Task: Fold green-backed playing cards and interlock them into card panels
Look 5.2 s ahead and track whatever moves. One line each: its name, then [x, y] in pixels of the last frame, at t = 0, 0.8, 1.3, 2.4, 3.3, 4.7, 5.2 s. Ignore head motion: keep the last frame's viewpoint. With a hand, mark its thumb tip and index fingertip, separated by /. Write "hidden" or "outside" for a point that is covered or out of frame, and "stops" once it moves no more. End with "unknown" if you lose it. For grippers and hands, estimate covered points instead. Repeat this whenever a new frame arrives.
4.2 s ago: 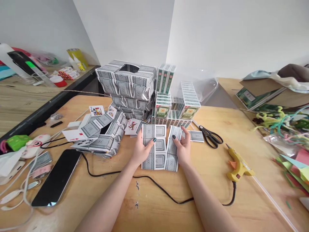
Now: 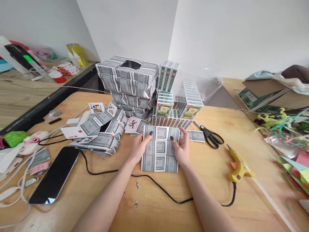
left hand: [153, 136]/[153, 134] [156, 140]/[153, 134] [154, 137]/[152, 133] [154, 137]/[152, 133] [153, 137]/[152, 134] [153, 138]/[150, 128] [153, 139]/[150, 129]

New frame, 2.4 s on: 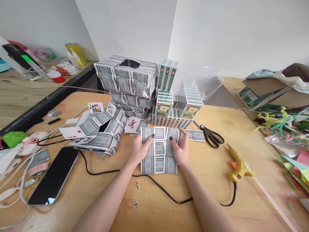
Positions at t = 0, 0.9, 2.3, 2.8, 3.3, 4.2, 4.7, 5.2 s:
left hand: [153, 137]/[151, 133] [153, 137]/[151, 134] [152, 138]/[149, 128] [153, 139]/[150, 129] [152, 139]/[149, 129] [154, 140]/[151, 129] [157, 144]/[152, 129] [156, 144]/[151, 129]

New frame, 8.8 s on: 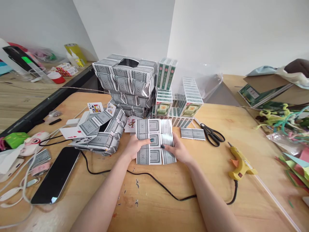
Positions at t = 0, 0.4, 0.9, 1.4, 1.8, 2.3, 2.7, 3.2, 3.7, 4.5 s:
right hand: [164, 146]/[164, 131] [166, 140]/[169, 130] [165, 140]/[170, 131] [167, 139]/[170, 131] [166, 140]/[169, 131] [166, 140]/[169, 131] [167, 139]/[170, 131] [168, 139]/[171, 130] [166, 140]/[168, 131] [168, 138]/[168, 131]

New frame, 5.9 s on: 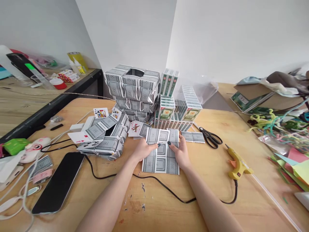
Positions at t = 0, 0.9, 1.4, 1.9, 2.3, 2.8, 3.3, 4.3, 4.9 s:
narrow folded playing card strip: [173, 151] [174, 152] [174, 151] [172, 156] [174, 157] [174, 157] [173, 158] [174, 157] [174, 155]
left hand: [160, 145]/[160, 139] [162, 146]/[162, 139] [163, 145]/[161, 139] [158, 139]/[157, 136] [157, 138]/[156, 135] [157, 138]/[156, 135] [158, 140]/[158, 137] [163, 145]/[159, 135] [162, 143]/[157, 134]
right hand: [171, 143]/[175, 136] [170, 143]/[173, 134] [170, 142]/[173, 133] [174, 139]/[175, 132] stops

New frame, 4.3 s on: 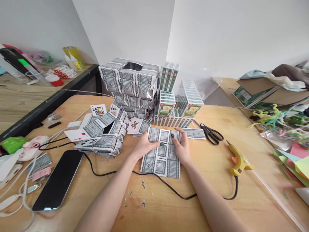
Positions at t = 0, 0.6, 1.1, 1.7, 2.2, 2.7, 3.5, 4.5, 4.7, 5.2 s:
wide interlocked playing card panel: [154, 151] [156, 150] [155, 150] [154, 144] [152, 148] [162, 146] [161, 146] [165, 153] [165, 154] [167, 156]
narrow folded playing card strip: [174, 154] [174, 151] [172, 151] [170, 139] [168, 140] [165, 129] [160, 128] [149, 150] [148, 152] [151, 155]
left hand: [162, 142]/[158, 132] [161, 140]/[156, 131] [157, 134]/[153, 127] [146, 128]/[144, 124] [141, 129]/[140, 122] [142, 129]/[149, 126] [152, 133]/[148, 126] [154, 137]/[154, 125] [154, 134]/[154, 130] [155, 135]/[155, 135]
right hand: [174, 136]/[176, 130] [175, 135]/[178, 128] [172, 137]/[175, 128] [171, 145]/[168, 132] [171, 152]/[166, 140] [179, 135]/[178, 132] [175, 138]/[172, 133] [174, 136]/[178, 131] unknown

